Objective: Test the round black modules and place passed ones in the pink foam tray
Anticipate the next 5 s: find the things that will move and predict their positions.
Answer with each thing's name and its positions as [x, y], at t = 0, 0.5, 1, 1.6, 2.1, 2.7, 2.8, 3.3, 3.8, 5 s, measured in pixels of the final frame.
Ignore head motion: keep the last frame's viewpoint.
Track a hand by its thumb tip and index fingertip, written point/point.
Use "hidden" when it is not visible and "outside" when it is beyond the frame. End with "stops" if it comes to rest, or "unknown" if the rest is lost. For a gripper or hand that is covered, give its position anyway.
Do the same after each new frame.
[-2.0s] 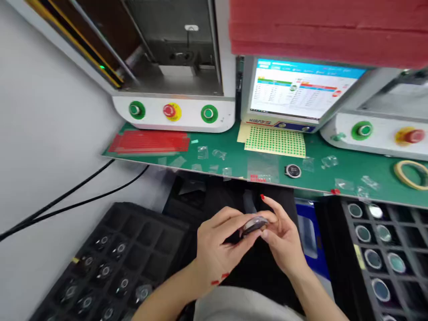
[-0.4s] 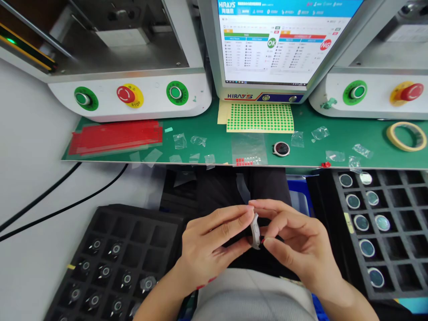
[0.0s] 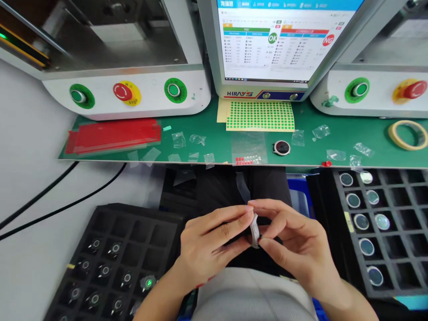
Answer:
round black module with silver rim: [255, 230] [242, 206] [227, 218] [236, 228] [253, 234] [255, 237] [256, 239] [247, 247] [247, 251] [269, 230]
left hand: [251, 238]/[258, 216] [236, 215]/[250, 190] [228, 210]/[238, 216] [242, 229]/[250, 225] [255, 241]/[263, 223] [259, 242]/[264, 223] [259, 246]/[266, 225] [244, 227]/[260, 235] [244, 229]/[253, 247] [264, 205]/[275, 219]
right hand: [259, 242]/[265, 249] [280, 214]/[278, 208] [267, 214]/[271, 209] [247, 231]/[242, 211] [255, 231]/[244, 217] [263, 235]/[250, 223] [264, 235]/[254, 225] [253, 263]/[267, 243] [248, 275]/[274, 252] [266, 253]/[298, 228]

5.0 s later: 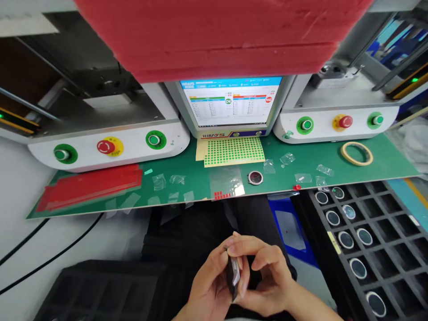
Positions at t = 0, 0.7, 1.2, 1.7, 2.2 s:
round black module with silver rim: [233, 276] [284, 186] [273, 183] [267, 183] [268, 184]
round black module with silver rim: [255, 177] [256, 176] [254, 188] [243, 212] [76, 122]
left hand: [229, 248]/[242, 261] [262, 179]/[260, 171] [248, 183]/[260, 177] [253, 231]/[247, 195] [97, 128]/[81, 111]
right hand: [233, 303]/[253, 271] [279, 194]/[290, 186] [270, 184]/[272, 178] [266, 187]/[266, 179] [265, 188]/[268, 178]

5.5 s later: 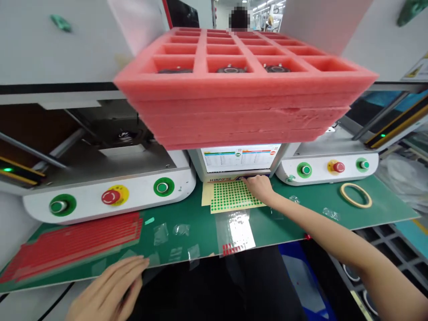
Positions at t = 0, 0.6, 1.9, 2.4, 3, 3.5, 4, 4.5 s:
left hand: [139, 270]/[153, 265] [205, 305]/[212, 299] [219, 259]/[215, 254] outside outside outside outside outside
right hand: [243, 183]/[246, 178] [254, 283]/[267, 295] [258, 286]/[265, 290] [260, 288]/[271, 293] [259, 285]/[271, 293] outside/[229, 314] outside outside

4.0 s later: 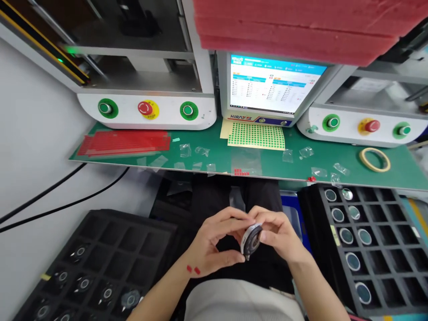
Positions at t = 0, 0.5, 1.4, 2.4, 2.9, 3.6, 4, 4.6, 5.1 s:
round black module with silver rim: [251, 241] [240, 210] [224, 191] [222, 194] [219, 193] [241, 222] [248, 226] [246, 227] [222, 215]
left hand: [248, 263]/[257, 224] [243, 228]/[241, 197] [235, 196]/[214, 185] [236, 200]/[212, 190] [234, 199]/[208, 191] [242, 252]/[242, 208] [249, 253]/[255, 214] [246, 250]/[253, 216] [212, 232]/[233, 199]
right hand: [258, 239]/[253, 236] [255, 220]/[255, 220] [225, 237]/[226, 241] [227, 244]/[227, 248] [227, 242]/[221, 242] [250, 235]/[254, 240] [249, 241]/[256, 243] [246, 240]/[254, 244] [271, 211]/[268, 217]

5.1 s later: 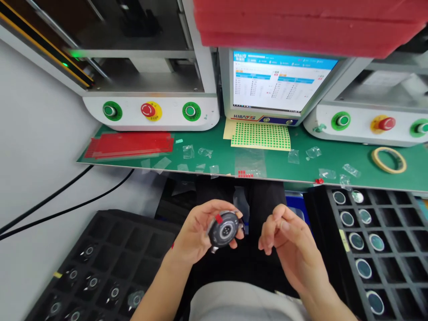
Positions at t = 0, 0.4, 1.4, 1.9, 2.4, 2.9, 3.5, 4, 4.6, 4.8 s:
round black module with silver rim: [224, 229] [228, 231] [234, 234] [250, 237] [250, 240] [224, 236] [237, 252] [237, 247] [234, 247] [238, 241]
left hand: [214, 243]/[236, 206] [221, 214]/[240, 217] [240, 234]/[251, 233] [252, 247]/[261, 229] [252, 246]/[259, 230] [228, 230]/[244, 233] [235, 230]/[253, 251] [238, 228]/[255, 248] [239, 228]/[254, 247] [241, 221]/[256, 247]
right hand: [277, 219]/[274, 225] [288, 214]/[286, 216] [251, 233]/[249, 222] [253, 234]/[242, 222] [253, 234]/[245, 223] [235, 268]/[245, 223] [241, 281]/[254, 231] [247, 283]/[262, 230] [242, 281]/[259, 232] [243, 277]/[259, 225]

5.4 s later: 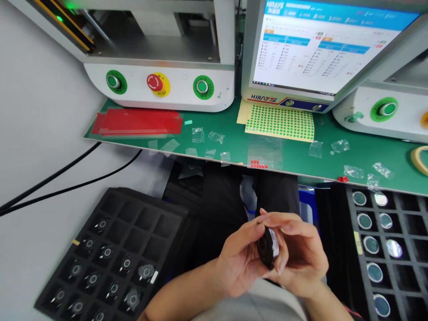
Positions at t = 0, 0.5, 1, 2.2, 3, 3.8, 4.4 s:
round black module with silver rim: [268, 246] [296, 168] [293, 154] stops
round black module with silver rim: [101, 225] [101, 225] [101, 225] [101, 225] [101, 225] [101, 225] [91, 229]
left hand: [267, 223]/[279, 249] [250, 189]/[250, 183] [230, 197]/[238, 209] [229, 199]/[239, 211] [229, 201]/[241, 215] [198, 196]/[205, 204] [102, 221]/[97, 227]
right hand: [265, 274]/[285, 231] [283, 173]/[292, 166] [273, 184]/[272, 185] [239, 236]/[240, 244] [244, 238]/[236, 243] [253, 255]/[247, 262] [261, 208]/[260, 210]

